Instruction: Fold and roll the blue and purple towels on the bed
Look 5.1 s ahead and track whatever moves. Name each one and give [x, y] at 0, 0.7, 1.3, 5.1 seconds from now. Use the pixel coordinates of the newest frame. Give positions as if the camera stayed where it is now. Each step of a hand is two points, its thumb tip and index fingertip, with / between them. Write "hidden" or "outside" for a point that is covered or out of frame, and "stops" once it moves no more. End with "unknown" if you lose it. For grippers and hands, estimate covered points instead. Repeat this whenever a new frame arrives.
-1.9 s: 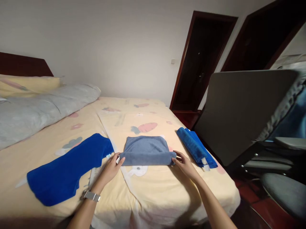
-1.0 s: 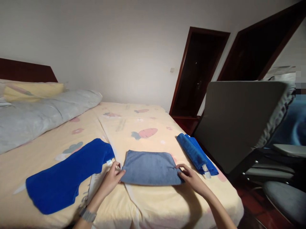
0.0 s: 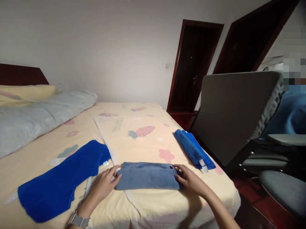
grey-purple towel: [148, 176] [147, 165] [152, 163] hidden
blue towel: [65, 179] [65, 179] [65, 179] [56, 182]
left hand: [121, 174]/[122, 169] [125, 164]/[125, 166] [130, 151]/[131, 146] [79, 171]/[80, 163]
right hand: [177, 175]/[172, 168] [173, 165]/[170, 165] [182, 168]/[175, 162] [193, 174]/[187, 174]

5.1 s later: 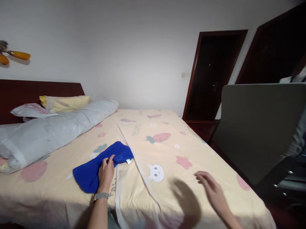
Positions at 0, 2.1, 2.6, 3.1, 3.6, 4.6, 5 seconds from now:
blue towel: [101, 166] hidden hidden hidden [180, 78] [162, 155] [163, 156]

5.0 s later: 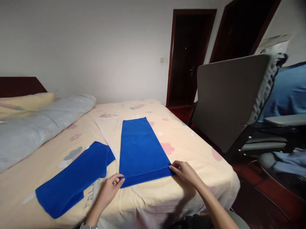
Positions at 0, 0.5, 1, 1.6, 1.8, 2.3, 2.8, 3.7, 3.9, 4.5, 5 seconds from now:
left hand: [125, 178]/[125, 179] [123, 181]/[124, 180] [123, 188]/[126, 191] [121, 193]/[130, 189] [123, 187]/[128, 185] [123, 175]/[123, 173] [123, 179]/[124, 176] [138, 194]/[144, 179] [129, 190]/[135, 177] [123, 177]/[124, 176] [121, 167]/[119, 174]
right hand: [170, 166]/[173, 171] [172, 171]/[176, 176] [174, 176]/[176, 176] [178, 184]/[169, 179] [176, 176]/[170, 176] [170, 165]/[169, 163] [171, 169]/[170, 169] [159, 190]/[152, 175] [166, 183]/[159, 171] [170, 166]/[165, 165] [168, 159]/[167, 156]

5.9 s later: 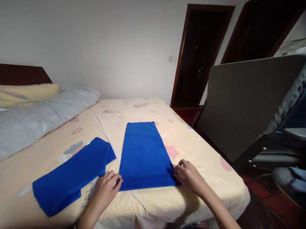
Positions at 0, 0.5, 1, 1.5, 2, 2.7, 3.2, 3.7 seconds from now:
blue towel: [145, 156] [144, 153] [144, 149] [143, 148] [145, 154] [145, 148] [144, 146] [144, 146]
left hand: [122, 181]/[122, 183] [120, 184]/[126, 180] [122, 169]/[119, 174] [122, 165]/[119, 167] unknown
right hand: [175, 175]/[175, 174] [177, 177]/[171, 174] [171, 161]/[171, 158] [170, 160]/[169, 159] [176, 165]/[172, 163] [174, 163]/[169, 159] [170, 155]/[169, 156] [173, 156]/[172, 157]

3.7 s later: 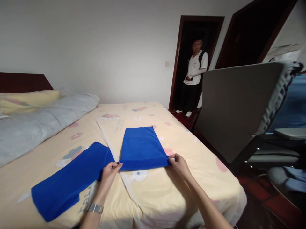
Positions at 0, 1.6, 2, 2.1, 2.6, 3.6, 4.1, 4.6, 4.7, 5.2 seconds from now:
blue towel: [142, 149] [143, 151] [145, 153] [145, 155] [145, 157] [144, 151] [144, 151] [145, 151] [145, 151] [149, 163]
left hand: [122, 163]/[118, 169] [124, 162]/[121, 163] [125, 162]/[121, 165] [125, 165]/[121, 167] [133, 179]/[137, 173] [125, 163]/[124, 159] [126, 160]/[123, 162] unknown
right hand: [170, 158]/[170, 159] [167, 156]/[167, 155] [172, 159]/[172, 157] [173, 161]/[173, 160] [176, 168]/[172, 167] [170, 157]/[167, 154] [168, 155]/[167, 155] [170, 154]/[168, 154] [171, 154]/[169, 153] [178, 168]/[176, 166]

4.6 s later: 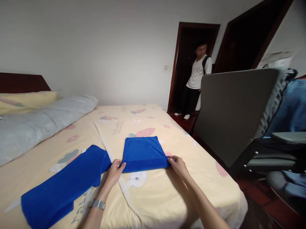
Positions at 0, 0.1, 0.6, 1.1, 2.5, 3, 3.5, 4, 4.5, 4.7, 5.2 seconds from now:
blue towel: [144, 155] [144, 155] [148, 167] [147, 166] [146, 158] [146, 158] [148, 166] [149, 164] [148, 165] [147, 165] [147, 160]
right hand: [169, 158]/[167, 158] [171, 158]/[168, 157] [178, 173]/[176, 170] [157, 189]/[150, 178] [170, 159]/[171, 158] [170, 158]/[169, 156] [177, 166]/[173, 163] [153, 181]/[147, 170] [172, 175]/[167, 166] [174, 179]/[166, 167] [173, 161]/[171, 156]

